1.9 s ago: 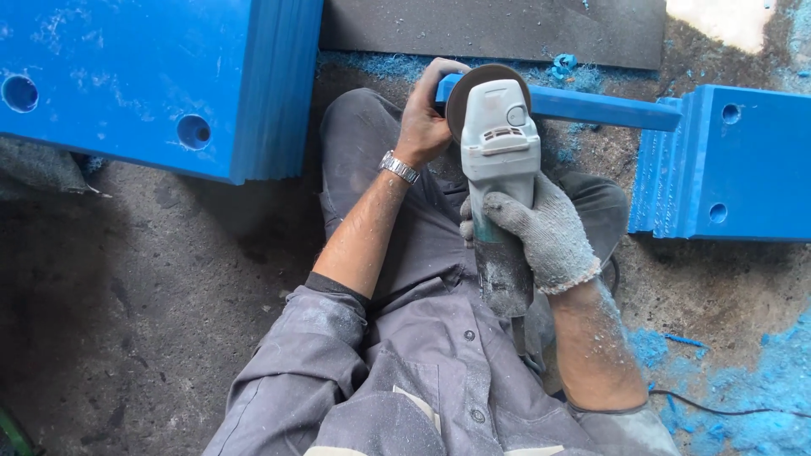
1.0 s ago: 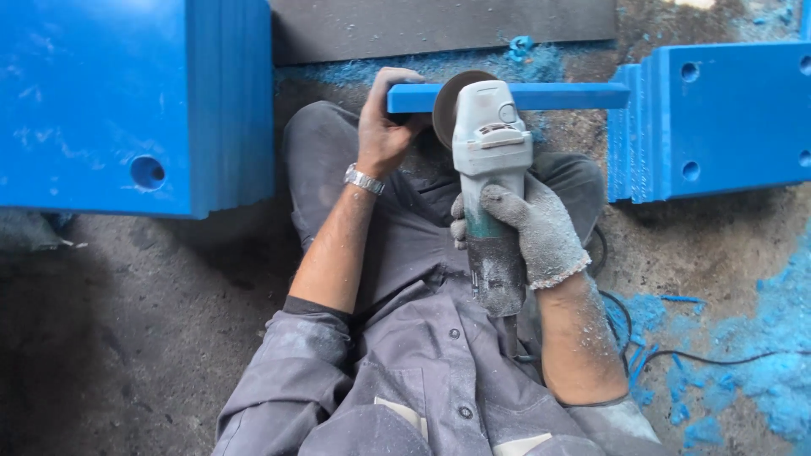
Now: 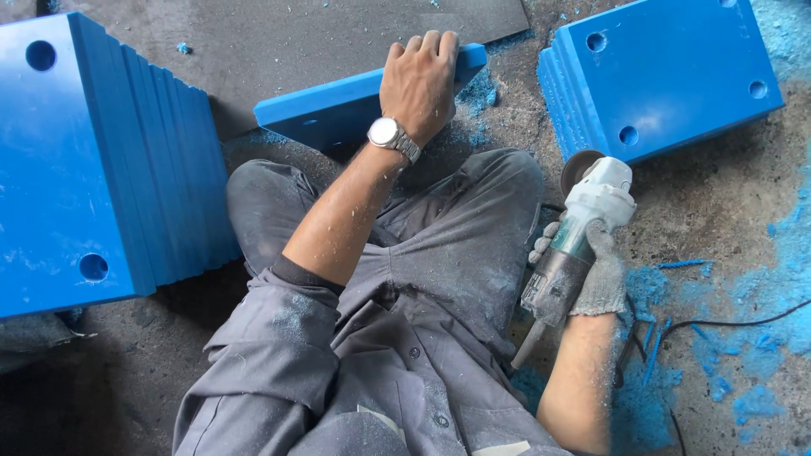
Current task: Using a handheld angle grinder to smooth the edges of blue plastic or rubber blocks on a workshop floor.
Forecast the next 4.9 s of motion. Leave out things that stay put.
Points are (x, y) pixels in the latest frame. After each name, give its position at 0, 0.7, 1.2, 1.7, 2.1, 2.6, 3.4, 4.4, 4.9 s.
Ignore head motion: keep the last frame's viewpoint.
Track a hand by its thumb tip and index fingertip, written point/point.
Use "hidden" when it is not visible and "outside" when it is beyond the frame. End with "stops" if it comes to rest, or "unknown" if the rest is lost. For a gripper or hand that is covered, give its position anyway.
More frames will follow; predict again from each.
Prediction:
angle grinder: (580, 231) (573, 209) (604, 220) (624, 240) (642, 221) (631, 224) (575, 240) stops
blue plastic block with corner holes: (361, 104) (282, 135) (376, 105) (464, 101) (491, 91) (485, 96) (378, 167) outside outside
left hand: (459, 74)/(447, 39) (302, 134)/(257, 110) (379, 132)/(346, 106) (474, 107)/(453, 77) (476, 115)/(456, 83) (472, 117)/(460, 83) (296, 184)/(310, 180) outside outside
right hand: (594, 224)/(565, 214) (590, 219)/(560, 201) (615, 253)/(586, 213) (597, 242)/(627, 241) (597, 237)/(632, 236) (595, 239)/(620, 237) (481, 155)/(463, 156) (90, 242)/(103, 201) (2, 223)/(33, 163)

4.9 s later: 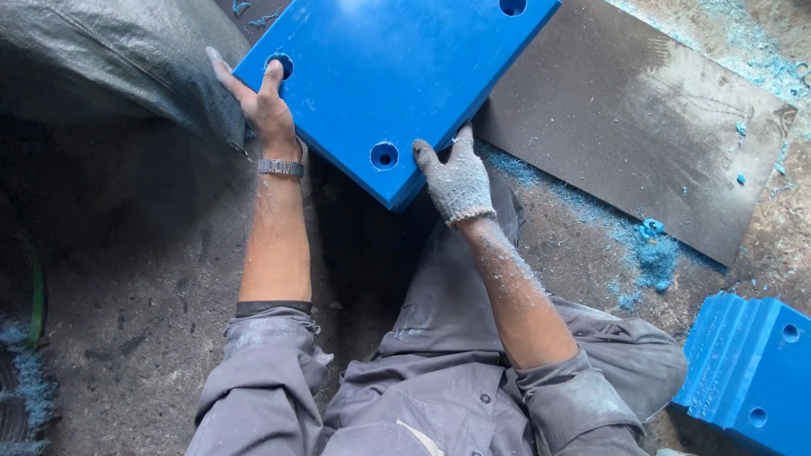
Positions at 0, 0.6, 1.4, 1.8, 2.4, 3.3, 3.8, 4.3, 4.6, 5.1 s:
blue plastic block with corner holes: (395, 57) (397, 48) (598, 327) stops
blue plastic block with corner holes: (786, 386) (786, 386) outside outside (692, 424) (672, 382) (683, 363) (696, 368) (682, 361) (684, 360)
left hand: (275, 70)/(208, 57) (247, 55)/(189, 32) (624, 427)/(629, 416) (625, 453)/(621, 439) (637, 410)/(618, 392) (584, 324)/(568, 325) (585, 288)/(576, 285) (583, 280)/(577, 279) (588, 286)/(570, 283) (590, 290)/(590, 273)
right hand: (420, 144)/(472, 116) (418, 135)/(463, 112) outside outside outside outside/(785, 452) (755, 389)/(738, 386) (609, 325)/(626, 304) (774, 407)/(763, 401) outside

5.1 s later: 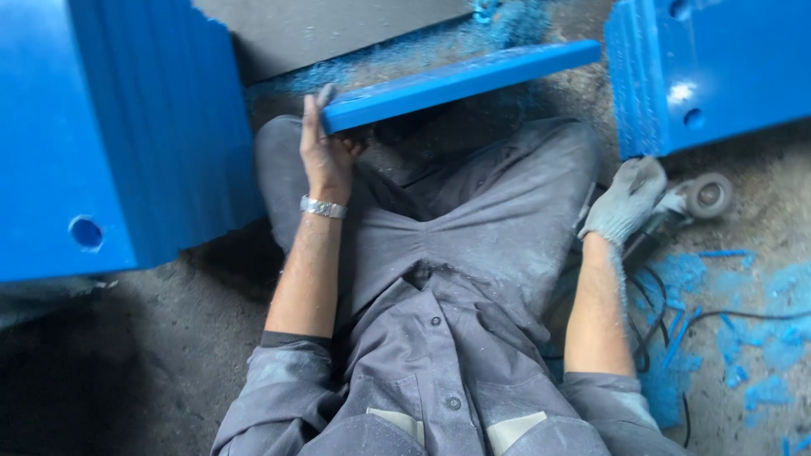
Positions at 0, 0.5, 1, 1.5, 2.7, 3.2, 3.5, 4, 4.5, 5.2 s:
angle grinder: (669, 212) (655, 226) (646, 241) (564, 185) (485, 146) (636, 172) (619, 194) (632, 196) (626, 195) (602, 197)
blue plastic block with corner holes: (459, 84) (436, 76) (445, 80) (465, 73) (452, 71) (446, 64) (441, 51) (471, 12) (436, 43) (462, 42)
left hand: (305, 105)/(333, 88) (286, 92)/(314, 70) (303, 97)/(329, 78) (316, 99)/(330, 77) (309, 99)/(323, 77) (325, 105)/(306, 72) (337, 86)/(303, 53) outside (531, 26)/outside (384, 61)/(359, 29)
right hand: (631, 161)/(644, 160) (623, 220)/(649, 236) (640, 236)/(631, 238) (584, 223)/(545, 191) (505, 162)/(476, 137) (652, 190)/(621, 158) (629, 212)/(594, 179) (639, 218)/(604, 181) (635, 223)/(597, 178) (611, 220)/(575, 181)

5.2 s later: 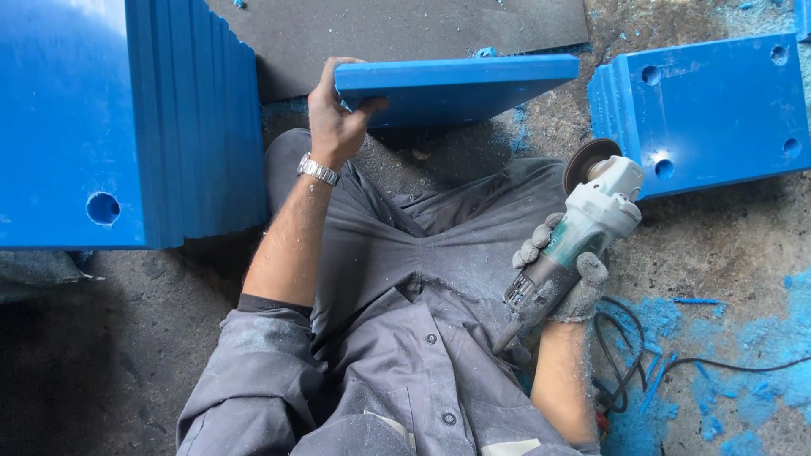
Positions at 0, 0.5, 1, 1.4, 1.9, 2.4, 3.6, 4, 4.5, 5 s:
angle grinder: (577, 236) (588, 231) (586, 234) (567, 215) (574, 200) (586, 173) (560, 169) (475, 162) (596, 177) (461, 175)
blue plastic block with corner holes: (456, 86) (388, 75) (427, 90) (434, 97) (434, 108) (432, 111) (426, 110) stops
left hand: (384, 96)/(363, 66) (514, 63)/(529, 21) (511, 88)/(526, 68) (364, 99)/(328, 60) (370, 119)/(320, 91) (363, 122)/(317, 96) stops
right hand: (584, 258)/(553, 220) (593, 259)/(565, 219) (583, 256)/(572, 206) (578, 223)/(553, 199) (598, 209)/(564, 183) (574, 174)/(581, 152) (542, 167)/(549, 153) (459, 173)/(465, 160) (593, 171)/(586, 164) (462, 176)/(452, 167)

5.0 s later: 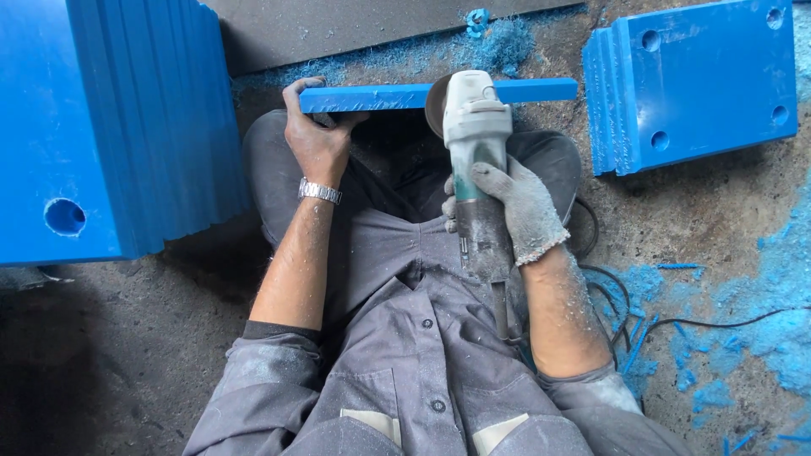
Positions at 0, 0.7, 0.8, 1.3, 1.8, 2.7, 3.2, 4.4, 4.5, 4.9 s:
angle grinder: (476, 167) (634, 176) (611, 179) (562, 172) (527, 163) (458, 162) (499, 156) (454, 174) (512, 161) (690, 164)
blue plastic block with corner holes: (431, 96) (492, 100) (493, 104) (486, 91) (482, 90) (495, 84) (468, 87) (496, 87) (476, 92) (493, 88)
left hand: (364, 112)/(314, 84) (412, 123)/(374, 101) (414, 128)/(383, 103) (396, 122)/(370, 98) (394, 122)/(370, 96) (391, 120)/(370, 92) (395, 117)/(370, 91) (392, 123)/(374, 95) (396, 121)/(374, 95) (398, 121)/(379, 97)
right hand: (480, 169)/(465, 157) (632, 184)/(621, 159) (608, 184)/(600, 162) (558, 176)/(555, 149) (510, 165)/(519, 141) (441, 175)/(449, 156) (481, 159)/(483, 144) (448, 179)/(442, 165) (511, 161)/(495, 154) (717, 151)/(677, 148)

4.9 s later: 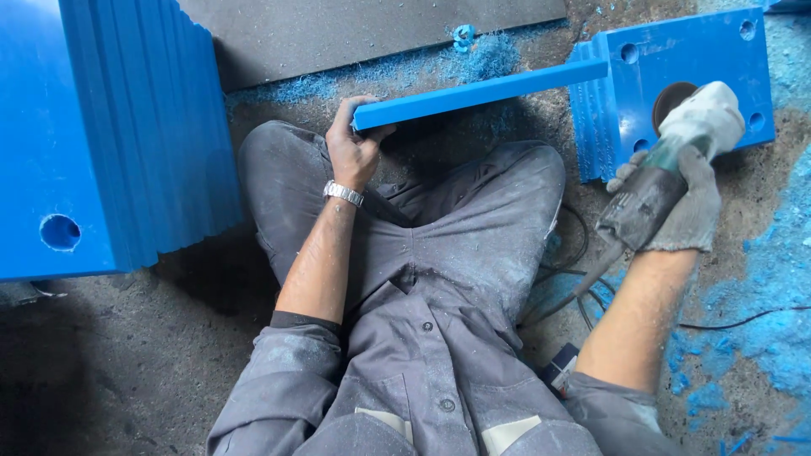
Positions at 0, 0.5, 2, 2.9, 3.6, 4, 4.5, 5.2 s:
angle grinder: (669, 162) (612, 216) (578, 166) (519, 182) (526, 181) (528, 182) (532, 175) (457, 191)
blue plastic block with corner holes: (482, 92) (382, 64) (419, 105) (406, 104) (413, 105) (412, 107) (427, 100) (423, 97)
left hand: (390, 126)/(370, 103) (490, 36)/outside (368, 129)/(328, 98) (373, 129)/(328, 97) (374, 128)/(328, 97) (374, 127)/(330, 96) (379, 131)/(334, 103) (383, 131)/(337, 100)
right hand: (693, 149)/(656, 148) (615, 231)/(614, 202) (570, 174)/(561, 144) (502, 189)/(505, 163) (504, 190)/(508, 163) (508, 197)/(510, 172) (526, 182)/(520, 150) (439, 211)/(442, 181)

